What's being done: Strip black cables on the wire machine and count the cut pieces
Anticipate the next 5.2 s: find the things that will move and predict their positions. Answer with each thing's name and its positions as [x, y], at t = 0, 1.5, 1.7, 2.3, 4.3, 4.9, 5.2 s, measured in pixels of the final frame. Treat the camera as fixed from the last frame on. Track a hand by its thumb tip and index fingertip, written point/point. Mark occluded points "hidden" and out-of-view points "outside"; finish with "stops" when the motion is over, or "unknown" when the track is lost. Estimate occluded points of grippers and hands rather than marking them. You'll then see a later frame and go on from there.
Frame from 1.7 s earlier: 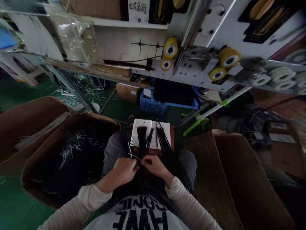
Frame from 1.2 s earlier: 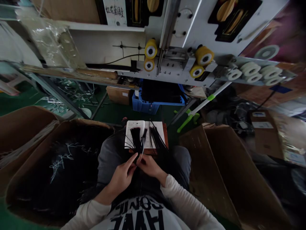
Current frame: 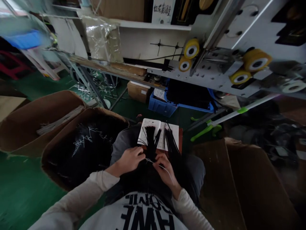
loose bundle of cut black cables: [175, 155] [175, 155] [175, 155] [175, 155] [174, 154] [162, 155] [137, 147]
left hand: [140, 158]/[142, 160] [147, 160]/[148, 162] [147, 159]/[150, 159] [144, 157]/[145, 160] [133, 153]/[132, 150] [166, 142]/[167, 145] [146, 147]/[147, 150]
right hand: [154, 163]/[156, 168] [152, 161]/[148, 160] [152, 161]/[148, 161] [153, 163]/[155, 165] [171, 164]/[180, 151] unknown

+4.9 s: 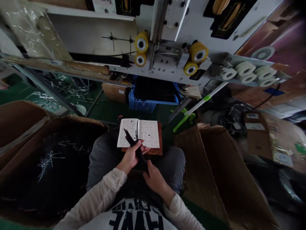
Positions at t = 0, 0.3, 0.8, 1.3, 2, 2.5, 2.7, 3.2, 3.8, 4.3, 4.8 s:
loose bundle of cut black cables: [139, 155] [112, 154] [107, 159] [105, 159] [101, 162] [95, 165] [89, 166] [78, 171] [60, 175] [39, 184] [29, 191]
open notebook: [139, 133] [139, 133] [139, 133] [139, 133] [138, 133] [115, 139] stops
single black cable: hidden hidden hidden hidden [93, 79] [93, 79] [104, 89] [97, 162] hidden hidden hidden
small bunch of black cables: [98, 59] [98, 59] [98, 59] [98, 59] [98, 59] [98, 59] [98, 59] [98, 59] [100, 61] [82, 71] [45, 165]
left hand: [142, 142]/[143, 143] [121, 151]/[123, 154] [117, 156]/[119, 162] [117, 156]/[119, 162] [114, 157]/[117, 163] [109, 159]/[113, 164] [105, 160]/[109, 165] [97, 163]/[107, 160] [85, 161]/[94, 162] [71, 166]/[85, 164] [74, 184]/[78, 184]

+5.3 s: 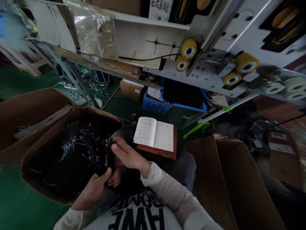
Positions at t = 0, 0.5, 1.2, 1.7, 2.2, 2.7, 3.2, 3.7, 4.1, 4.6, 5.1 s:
loose bundle of cut black cables: [100, 166] [96, 160] [84, 154] [74, 152] [62, 149] [102, 142] [104, 138] [101, 138] [100, 136] [98, 135] [97, 134]
left hand: [111, 167]/[115, 175] [104, 160]/[108, 165] [97, 153]/[102, 157] unknown
right hand: [115, 144]/[108, 144] [135, 145]/[138, 136] [174, 150]/[179, 145] [158, 140]/[156, 138] [153, 137]/[152, 136] [152, 138]/[150, 138] [146, 162]/[143, 161] [146, 155]/[144, 154] [149, 152]/[146, 151] [150, 150]/[147, 150] [156, 142]/[155, 139]

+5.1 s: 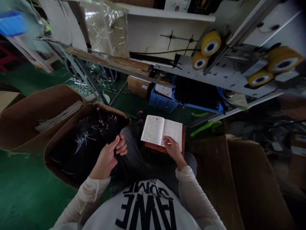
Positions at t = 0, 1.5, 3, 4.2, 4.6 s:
loose bundle of cut black cables: [109, 134] [105, 140] [109, 140] [108, 142] [108, 143]
few black cable pieces: [151, 58] [149, 58] [152, 56] [154, 56] [145, 83]
left hand: [121, 137]/[123, 139] [117, 140]/[119, 143] [120, 142]/[124, 143] [120, 145]/[124, 145] [119, 144]/[123, 146]
right hand: [164, 142]/[163, 138] [166, 58]/[169, 61] [180, 46]/[173, 54] [189, 49]/[182, 50] unknown

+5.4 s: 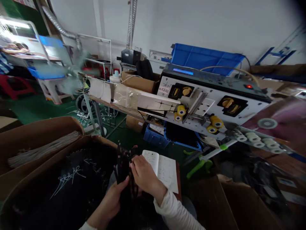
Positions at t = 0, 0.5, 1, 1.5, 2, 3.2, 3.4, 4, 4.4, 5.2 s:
loose bundle of cut black cables: [123, 172] [118, 171] [117, 170] [116, 170] [115, 171] [128, 173] [127, 172] [130, 176] [128, 174] [120, 178]
few black cable pieces: hidden [147, 118] [153, 113] [152, 112] [151, 113] [136, 167] hidden hidden hidden hidden
left hand: [132, 177]/[134, 182] [125, 175]/[129, 178] [126, 175]/[128, 178] [126, 175]/[128, 179] [124, 176]/[127, 179] [134, 181]/[138, 180] [135, 181]/[138, 180] [136, 184]/[139, 186] [132, 185]/[133, 190] [124, 188]/[126, 188]
right hand: [132, 164]/[130, 166] [156, 123]/[156, 121] [165, 113]/[165, 111] [164, 112]/[165, 112] [164, 114]/[162, 113] [134, 159]/[132, 160] [144, 152]/[137, 152] [136, 151]/[136, 154] [146, 138]/[146, 141] unknown

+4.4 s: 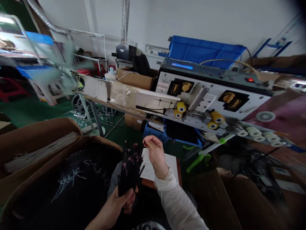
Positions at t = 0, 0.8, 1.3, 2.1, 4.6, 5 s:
loose bundle of cut black cables: [129, 176] [121, 180] [121, 168] [120, 189] [112, 177] [106, 169]
few black cable pieces: [149, 109] [149, 109] [149, 109] [149, 109] [150, 109] [137, 139]
left hand: [134, 187]/[135, 192] [125, 190]/[127, 190] [129, 173]/[130, 172] [127, 188]/[125, 199] [123, 179]/[125, 184] [118, 173]/[119, 176]

